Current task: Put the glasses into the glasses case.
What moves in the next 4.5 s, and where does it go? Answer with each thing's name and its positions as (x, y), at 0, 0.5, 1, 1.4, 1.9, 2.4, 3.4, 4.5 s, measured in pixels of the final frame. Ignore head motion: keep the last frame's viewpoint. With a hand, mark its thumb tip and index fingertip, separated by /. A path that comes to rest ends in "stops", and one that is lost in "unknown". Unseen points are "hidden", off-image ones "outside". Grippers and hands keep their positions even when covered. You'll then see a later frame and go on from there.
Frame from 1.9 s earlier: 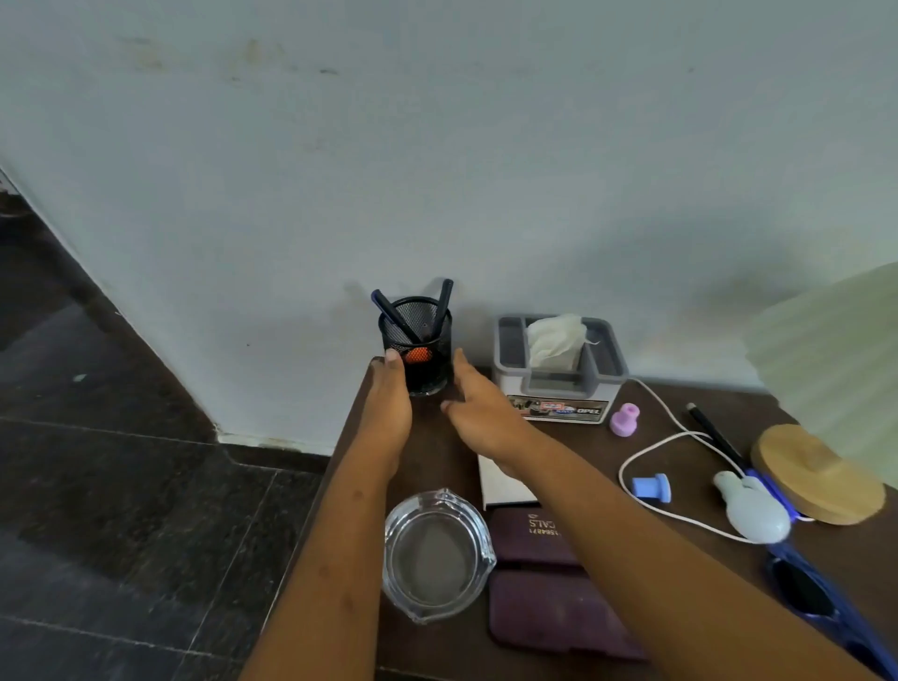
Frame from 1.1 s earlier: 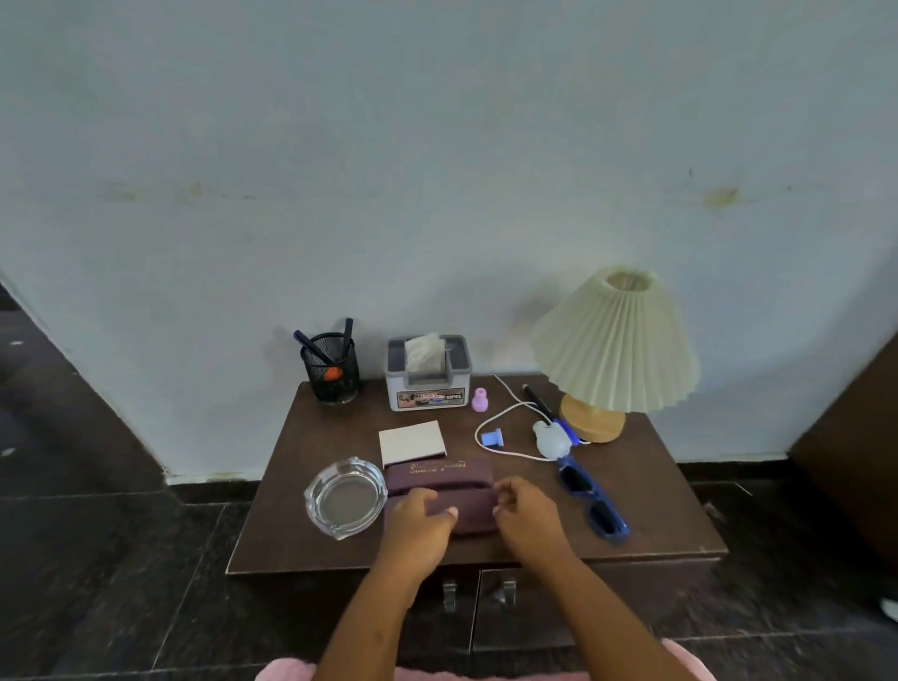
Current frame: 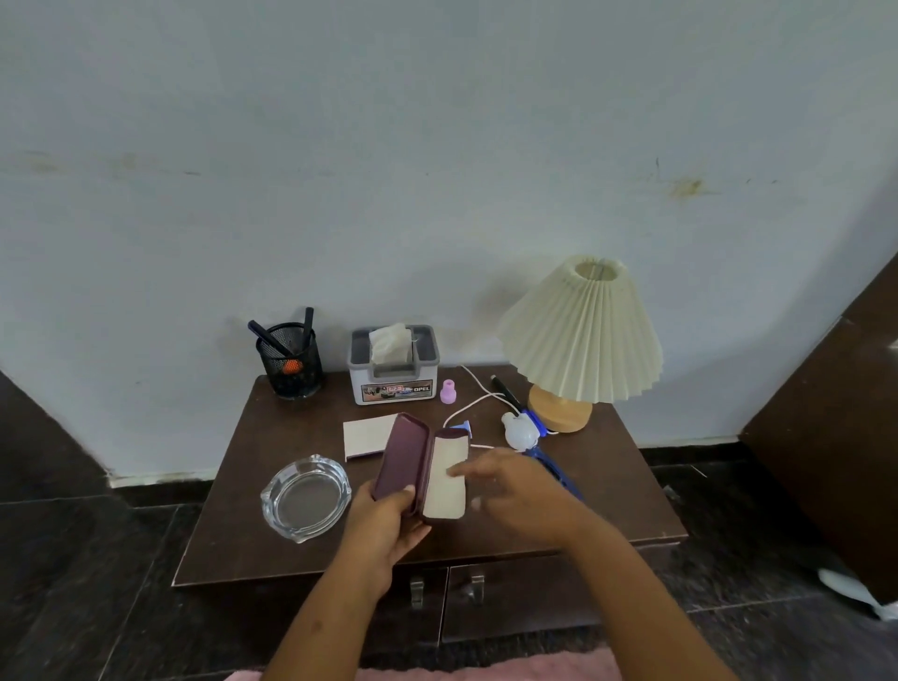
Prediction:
maroon glasses case: (424, 470) (449, 485) (449, 477) (452, 476) (453, 475) (446, 482) stops
blue sunglasses: (556, 473) (556, 473) (556, 473) (556, 473) (556, 473) (556, 473) hidden (538, 464)
blue-capped pens: (521, 407) (521, 407) (516, 403) (517, 407) (515, 409) (474, 400) (296, 337) (301, 336)
left hand: (414, 491)/(401, 475) (427, 486)/(418, 480) (426, 484)/(391, 446) (430, 474)/(406, 437) (436, 470)/(414, 439) (370, 432)/(351, 407) (316, 420)/(296, 408) (425, 513)/(409, 472)
right hand: (473, 496)/(440, 466) (540, 441)/(538, 423) (536, 438)/(534, 418) (542, 433)/(541, 420) (544, 429)/(547, 427) (500, 410)/(504, 411) (317, 328)/(299, 300) (557, 464)/(543, 459)

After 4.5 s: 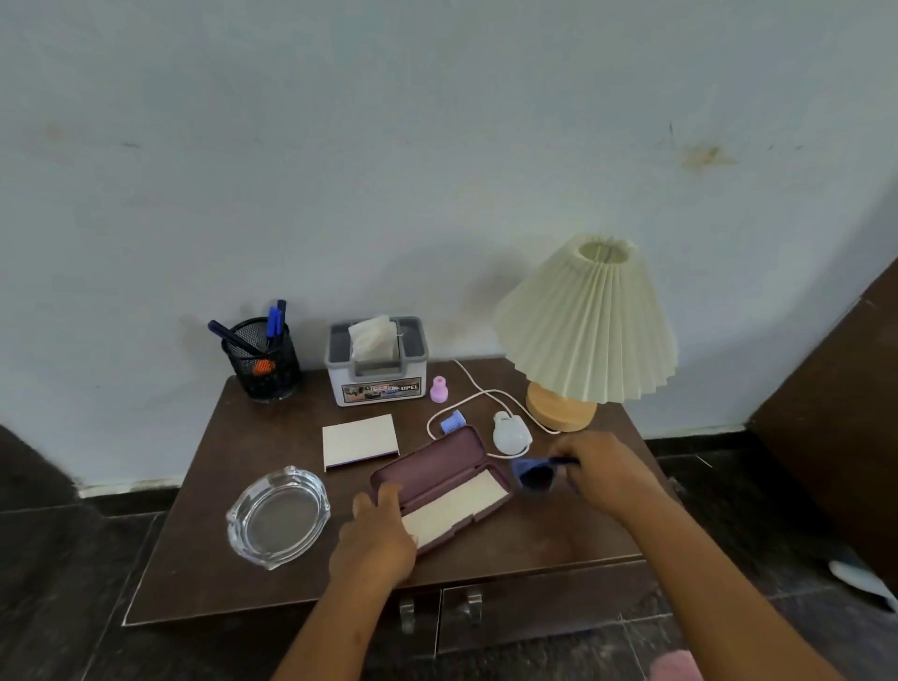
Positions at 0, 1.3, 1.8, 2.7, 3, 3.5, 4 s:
maroon glasses case: (442, 491) (443, 494) (452, 489) (446, 499) (448, 497) (475, 492) (461, 495)
blue sunglasses: (540, 470) (450, 513) (450, 513) hidden hidden hidden hidden
left hand: (415, 530)/(397, 482) (400, 538)/(407, 492) (401, 541)/(394, 462) (436, 524)/(430, 460) (435, 511)/(435, 457) (444, 503)/(455, 449) (443, 528)/(435, 469)
right hand: (561, 469)/(546, 464) (467, 486)/(456, 459) (500, 449)/(496, 441) (456, 522)/(443, 481) (459, 519)/(444, 486) (474, 530)/(483, 460) (449, 520)/(472, 457)

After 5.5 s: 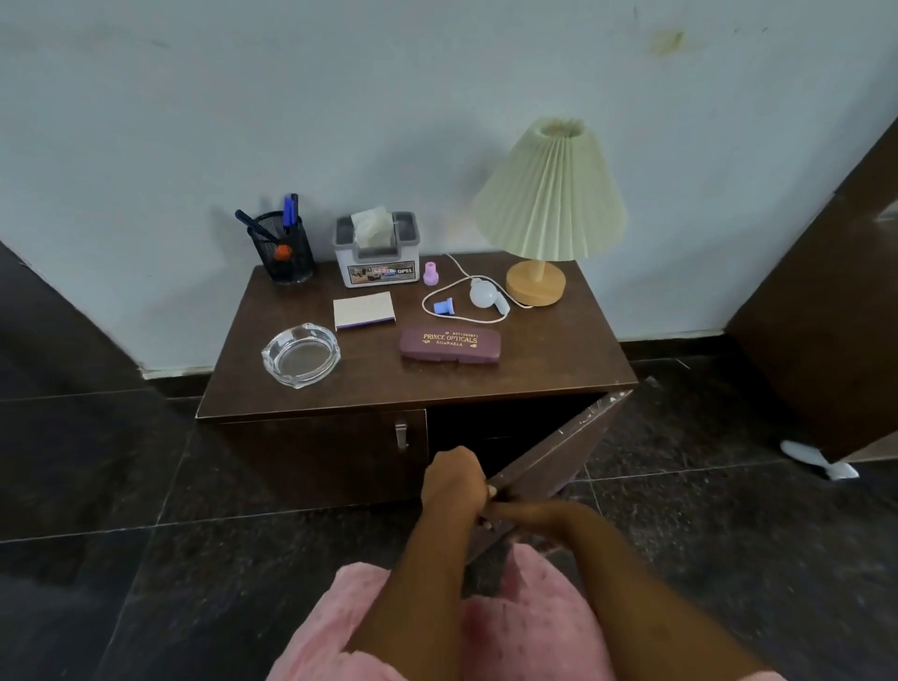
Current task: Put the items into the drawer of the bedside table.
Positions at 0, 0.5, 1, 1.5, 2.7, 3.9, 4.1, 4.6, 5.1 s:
brown cabinet door: (550, 463) (611, 487) (640, 481) (647, 467) stops
brown cabinet door: (326, 458) (326, 458) (326, 458) (314, 459) (288, 500) (179, 556) (172, 564) (165, 566) (167, 536)
left hand: (488, 486)/(479, 483) (610, 573)/(589, 557) (678, 550)/(677, 548) (425, 437)/(430, 434) (354, 535)/(297, 529) (172, 586)/(86, 572) (161, 573)/(70, 568) (206, 458)/(151, 427) (294, 409)/(267, 389)
right hand: (467, 507)/(476, 513) (621, 600)/(619, 565) (681, 559)/(691, 533) (512, 454)/(519, 445) (381, 554)/(370, 546) (178, 598)/(133, 532) (172, 594)/(130, 530) (222, 414)/(201, 403) (337, 415)/(330, 373)

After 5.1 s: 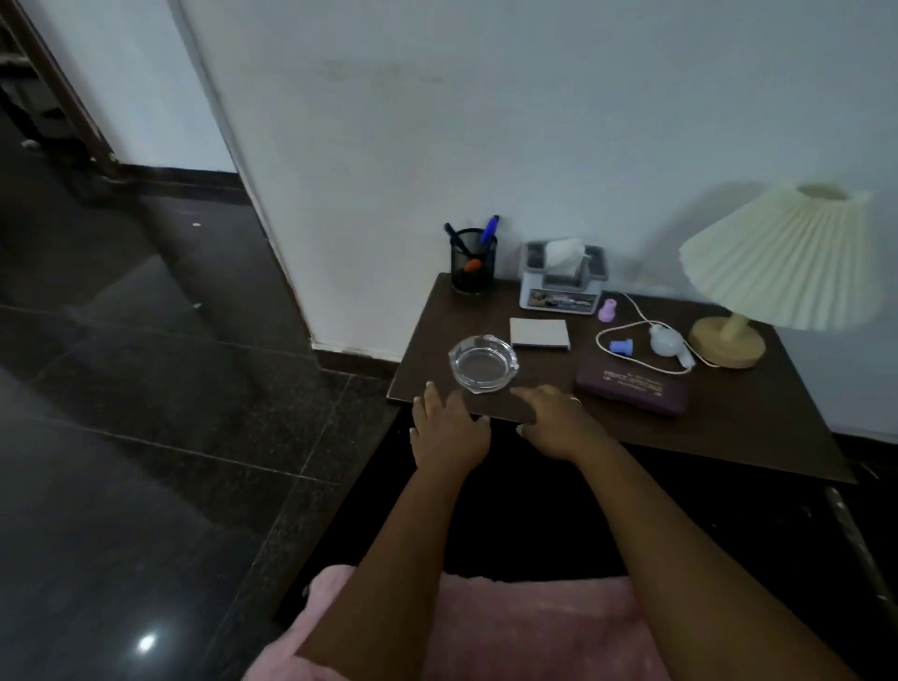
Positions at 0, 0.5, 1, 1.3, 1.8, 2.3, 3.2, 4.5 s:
maroon glasses case: (631, 385) (614, 378) (624, 384) (618, 396) (694, 524) (679, 505) hidden hidden
left hand: (485, 413)/(458, 388) (578, 410)/(553, 379) (601, 411)/(580, 390) (617, 400)/(600, 396) (681, 502)/(695, 511) (686, 523)/(684, 514) (709, 508)/(708, 496) (541, 398)/(543, 392)
right hand: (516, 429)/(510, 387) (609, 397)/(607, 362) (628, 404)/(632, 364) (612, 410)/(632, 395) (682, 532)/(675, 519) (668, 518)/(661, 505) (715, 497)/(720, 506) (554, 417)/(545, 414)

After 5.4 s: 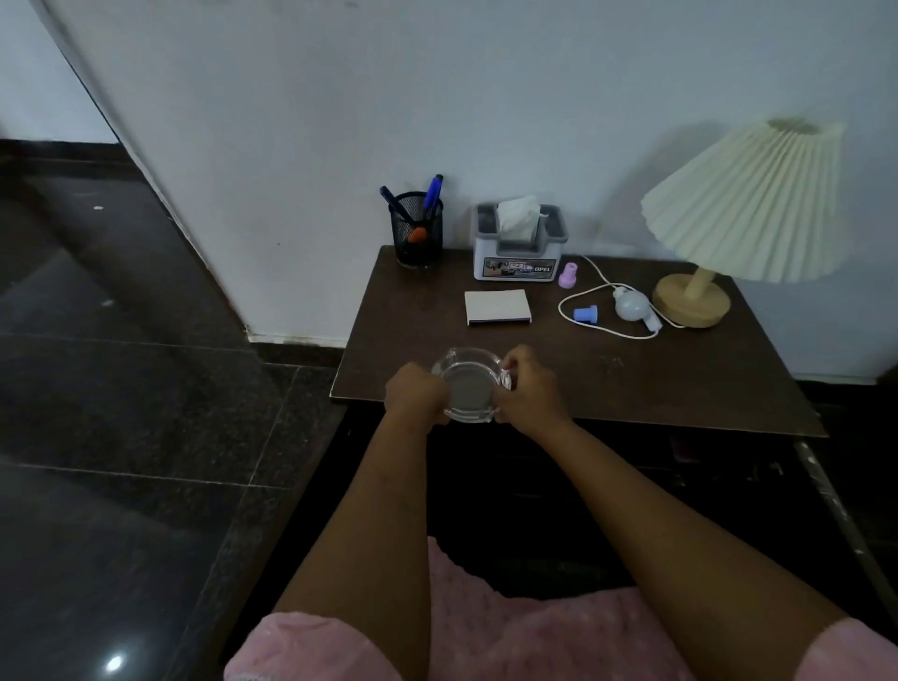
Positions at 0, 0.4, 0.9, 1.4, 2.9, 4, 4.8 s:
glass ashtray: (470, 385) (473, 461) (454, 443) hidden hidden hidden hidden
flat white box: (498, 306) (498, 306) (498, 306) (498, 306) (498, 306) (499, 307) (527, 474)
left hand: (443, 403)/(432, 393) (435, 469)/(439, 481) (419, 449)/(430, 456) (409, 441)/(406, 442) (397, 439)/(395, 433) (489, 339)/(455, 304) (500, 450)/(502, 439)
right hand: (501, 390)/(502, 373) (507, 455)/(492, 437) (473, 449)/(467, 436) (456, 434)/(454, 437) (476, 483)/(466, 448) (504, 326)/(515, 301) (544, 477)/(531, 469)

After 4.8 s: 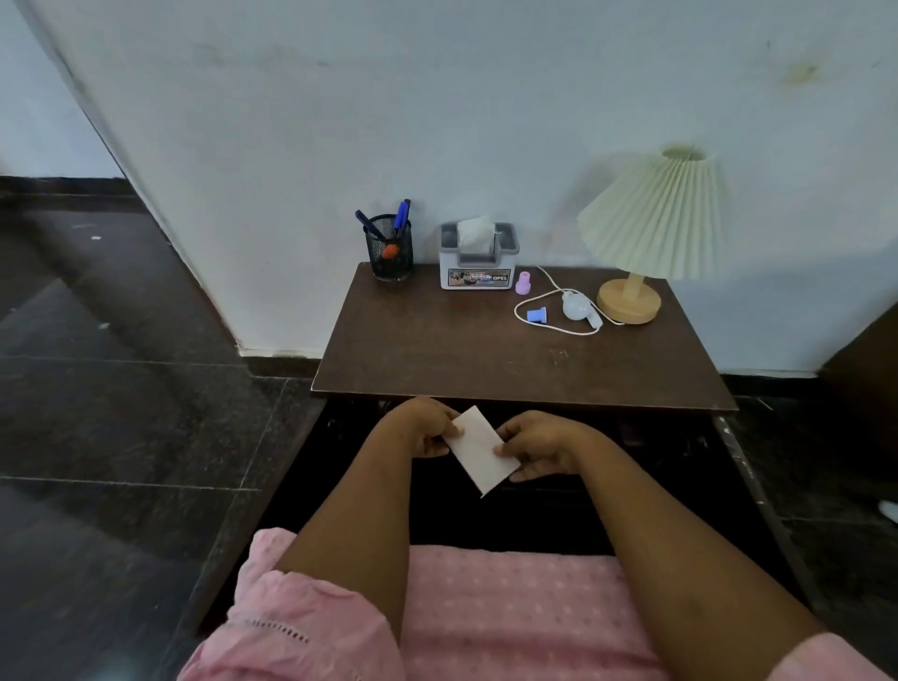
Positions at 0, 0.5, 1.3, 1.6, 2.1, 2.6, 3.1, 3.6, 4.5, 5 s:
flat white box: (481, 449) (467, 436) (468, 426) (466, 425) (465, 417) stops
small blue stamp: (536, 315) (536, 315) (536, 315) (536, 315) (536, 315) (536, 315) (531, 317) (479, 312) (459, 322) (484, 331)
left hand: (458, 429)/(462, 422) (443, 450)/(448, 448) (457, 438)/(463, 437) (459, 438)/(463, 436) (461, 453)/(459, 451) (493, 346)/(497, 329) (496, 341)/(500, 333) (485, 311)/(472, 297) (457, 314)/(458, 321) (486, 323)/(485, 327)
right hand: (495, 450)/(486, 446) (481, 448)/(477, 439) (477, 431)/(479, 429) (478, 435)/(483, 432) (477, 443)/(475, 444) (530, 355)/(523, 344) (539, 325)/(531, 309) (472, 319)/(478, 301) (519, 310)/(514, 285) (509, 311)/(510, 309)

